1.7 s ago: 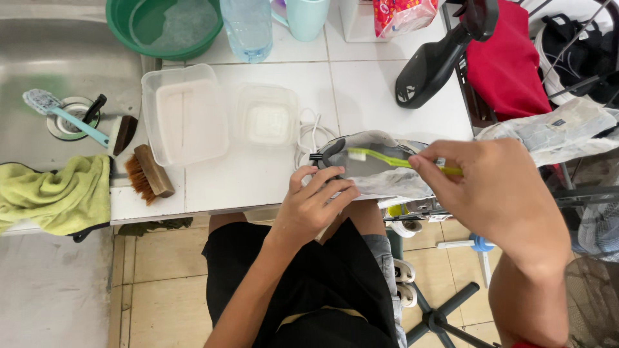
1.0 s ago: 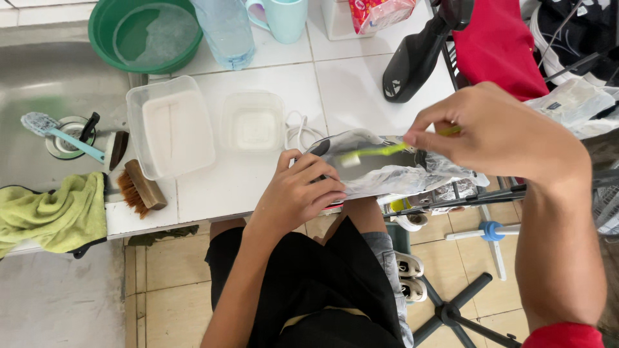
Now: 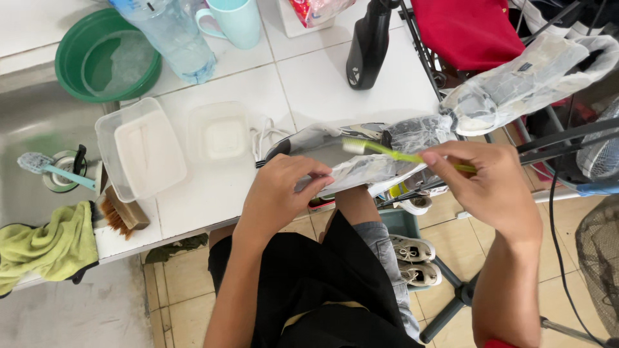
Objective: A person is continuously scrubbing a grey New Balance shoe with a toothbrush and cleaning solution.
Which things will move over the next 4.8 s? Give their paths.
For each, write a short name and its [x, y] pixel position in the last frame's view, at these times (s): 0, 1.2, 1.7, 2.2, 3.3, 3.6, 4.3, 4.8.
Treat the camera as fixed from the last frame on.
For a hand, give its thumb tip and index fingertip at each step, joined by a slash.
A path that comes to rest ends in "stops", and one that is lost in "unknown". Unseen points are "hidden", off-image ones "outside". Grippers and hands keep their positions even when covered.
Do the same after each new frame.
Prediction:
yellow-green toothbrush: [408, 158] [264, 195] [216, 162] [228, 167] stops
white tissue sheet: hidden hidden outside outside outside outside [389, 297] [398, 293]
left hand: [330, 178]/[325, 177] [251, 261]/[253, 255] [246, 255]/[254, 251] [295, 212]/[257, 189] outside outside [296, 222]/[258, 193] [306, 207]/[255, 170]
right hand: [425, 158]/[420, 158] [294, 231]/[281, 202] [227, 216]/[218, 177] [334, 98]/[332, 85] outside outside [388, 290]/[374, 307] [382, 317]/[373, 292]

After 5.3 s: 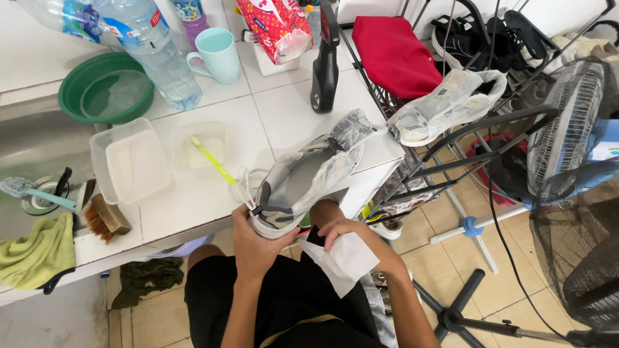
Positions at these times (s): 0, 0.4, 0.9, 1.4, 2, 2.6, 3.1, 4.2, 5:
grey New Balance shoe: [305, 176] [285, 200] [285, 166] [276, 151] stops
white tissue sheet: [343, 261] [333, 275] [354, 239] [358, 283] [359, 298] [341, 286] [311, 237] [311, 281] [306, 250]
left hand: [298, 234]/[250, 204] [304, 258]/[250, 249] [319, 228]/[281, 213] [284, 249]/[270, 240] [255, 280]/[311, 243] [298, 260]/[304, 257] [269, 227]/[283, 213] [264, 272]/[273, 287] [271, 244]/[273, 244]
right hand: [329, 264]/[325, 252] [308, 259]/[313, 270] [338, 221]/[338, 230] [349, 263]/[330, 269] [364, 285]/[344, 271] [338, 262]/[343, 257] [342, 229]/[341, 215] [358, 241]/[338, 254] [338, 235]/[348, 218]

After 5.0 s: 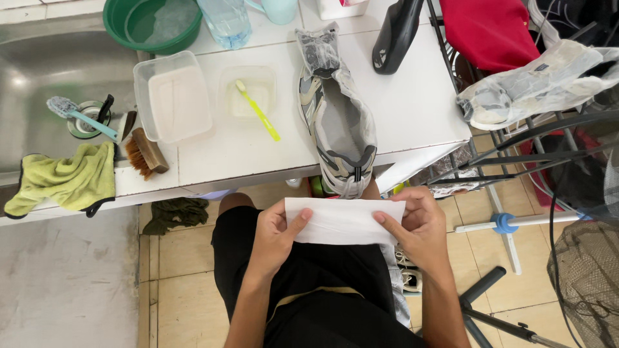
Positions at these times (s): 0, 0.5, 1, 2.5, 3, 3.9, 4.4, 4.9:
white tissue sheet: [343, 221] [357, 193] [355, 170] [352, 169] [352, 169] [354, 173] [350, 170] [349, 167]
left hand: [311, 210]/[312, 211] [318, 182]/[308, 160] [317, 164]/[322, 166] [328, 163]/[330, 153] [321, 155]/[331, 147] [315, 167]/[305, 165] [326, 152]/[309, 149] [326, 150]/[340, 149]
right hand: [382, 214]/[398, 198] [390, 182]/[398, 180] [378, 178]/[399, 151] [374, 159]/[382, 157] [382, 161]/[381, 154] [402, 161]/[417, 171] [385, 143]/[386, 154] [386, 155]/[371, 144]

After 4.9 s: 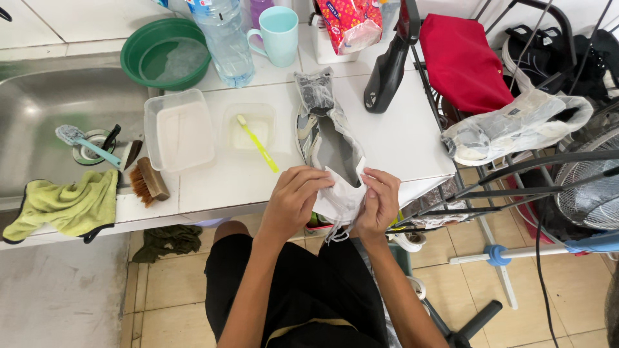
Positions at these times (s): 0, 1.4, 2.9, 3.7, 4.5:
yellow-green toothbrush: [257, 143] [257, 143] [243, 133] [385, 197] [338, 195]
grey New Balance shoe: [329, 145] [329, 145] [329, 145] [319, 151] [308, 154]
white tissue sheet: [340, 198] [337, 203] [318, 213] [320, 189] [298, 183]
left hand: [319, 182]/[332, 181] [332, 190]/[337, 187] [314, 227]/[301, 210] [337, 217]/[279, 187] [316, 220]/[254, 187]
right hand: [374, 188]/[362, 177] [350, 202]/[342, 189] [267, 157]/[265, 153] [393, 203]/[387, 198] [345, 199]/[338, 198]

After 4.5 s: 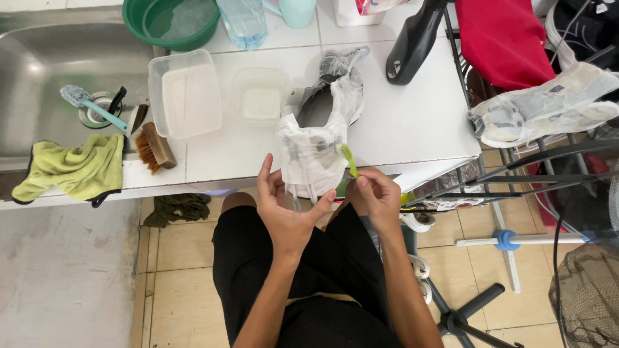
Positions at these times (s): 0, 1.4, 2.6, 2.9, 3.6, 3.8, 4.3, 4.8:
yellow-green toothbrush: [353, 170] [268, 88] [370, 171] [368, 159] [391, 122] [305, 84] [346, 138] [378, 184]
grey New Balance shoe: [324, 124] [308, 137] [320, 137] [318, 136] [315, 143] [319, 156] [320, 151] [326, 151]
white tissue sheet: [312, 155] [299, 160] [311, 162] [309, 163] [306, 173] [310, 181] [311, 185] [314, 191]
left hand: [330, 195]/[265, 157] [318, 201]/[258, 162] [335, 206]/[268, 162] [330, 207]/[267, 165] [326, 212]/[266, 172] [330, 219]/[270, 175] [329, 222]/[274, 179] [332, 227]/[279, 184]
right hand: [360, 175]/[353, 173] [283, 80]/[285, 81] [382, 165]/[382, 164] [382, 155]/[378, 158] [408, 135]/[397, 135] [327, 81]/[328, 79] [367, 138]/[368, 136] [397, 183]/[396, 182]

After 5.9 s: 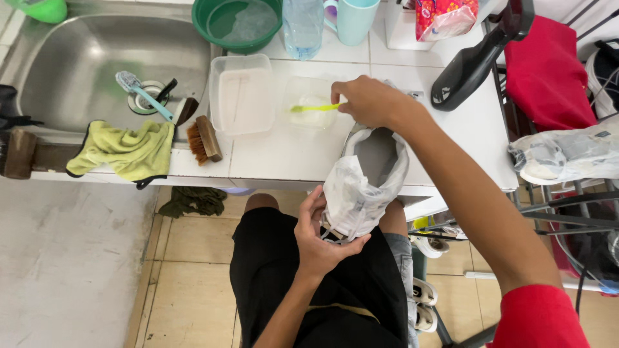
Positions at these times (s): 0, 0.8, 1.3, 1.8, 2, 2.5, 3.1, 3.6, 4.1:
yellow-green toothbrush: [329, 107] [439, 208] [451, 225] [470, 251] [468, 239] [400, 110] [383, 121] [458, 200] [457, 207]
grey New Balance shoe: [368, 169] [389, 159] [393, 158] [417, 160] [413, 159] [401, 163] [403, 166] [415, 164] [408, 161]
white tissue sheet: [353, 198] [381, 180] [389, 186] [426, 208] [421, 207] [399, 205] [402, 210] [422, 220] [407, 212]
left hand: [369, 236]/[318, 187] [401, 229]/[344, 180] [401, 233]/[349, 188] [409, 245]/[378, 211] [404, 243]/[372, 210] [395, 237]/[359, 204] [390, 244]/[367, 212] [398, 243]/[385, 220] [397, 244]/[364, 210]
right hand: [342, 110]/[339, 104] [460, 216]/[469, 213] [466, 232]/[475, 232] [490, 261]/[504, 255] [490, 250]/[497, 244] [422, 124]/[427, 109] [399, 124]/[398, 119] [478, 207]/[476, 198] [482, 222]/[476, 203]

